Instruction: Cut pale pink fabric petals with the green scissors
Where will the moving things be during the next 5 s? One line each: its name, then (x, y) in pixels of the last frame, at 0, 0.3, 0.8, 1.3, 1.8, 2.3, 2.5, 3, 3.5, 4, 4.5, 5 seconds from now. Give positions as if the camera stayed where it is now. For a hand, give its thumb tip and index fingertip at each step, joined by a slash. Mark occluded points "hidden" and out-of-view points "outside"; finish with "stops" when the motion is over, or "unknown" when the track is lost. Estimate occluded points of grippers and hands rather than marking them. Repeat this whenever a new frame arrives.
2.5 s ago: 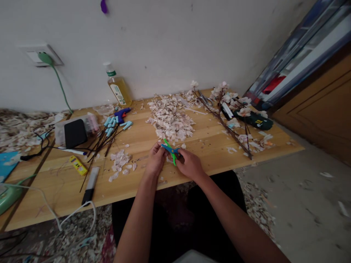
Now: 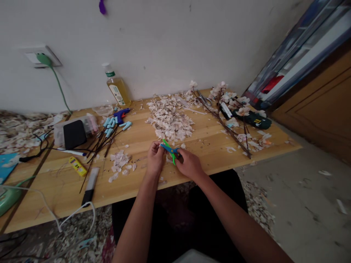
green and blue scissors: (172, 151) (173, 151) (174, 151) (172, 150) (172, 150) (171, 150) (172, 152) (171, 152) (172, 154) (172, 153) (172, 152) (182, 147)
right hand: (176, 159)/(174, 153) (178, 157)/(176, 152) (178, 157)/(175, 152) (176, 159)/(175, 152) (176, 159)/(174, 152) (175, 159)/(175, 152) (174, 160)/(174, 154) (175, 161)/(174, 155) (173, 163)/(175, 160) (174, 161)/(174, 159) (176, 161)/(174, 155) (182, 153)/(180, 151)

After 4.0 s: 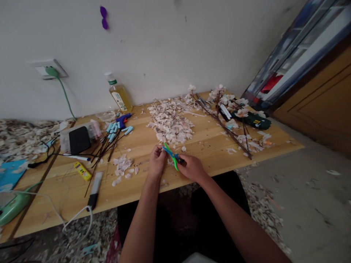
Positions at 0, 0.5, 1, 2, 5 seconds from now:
green and blue scissors: (173, 156) (173, 155) (183, 150) (179, 153) (179, 153)
left hand: (166, 148)/(165, 150) (166, 148)/(164, 149) (168, 149)/(167, 150) (87, 133)/(68, 135) unknown
right hand: (176, 163)/(176, 161) (177, 163)/(176, 158) (183, 156)/(181, 154) (181, 158)/(179, 153) (179, 158)/(179, 154)

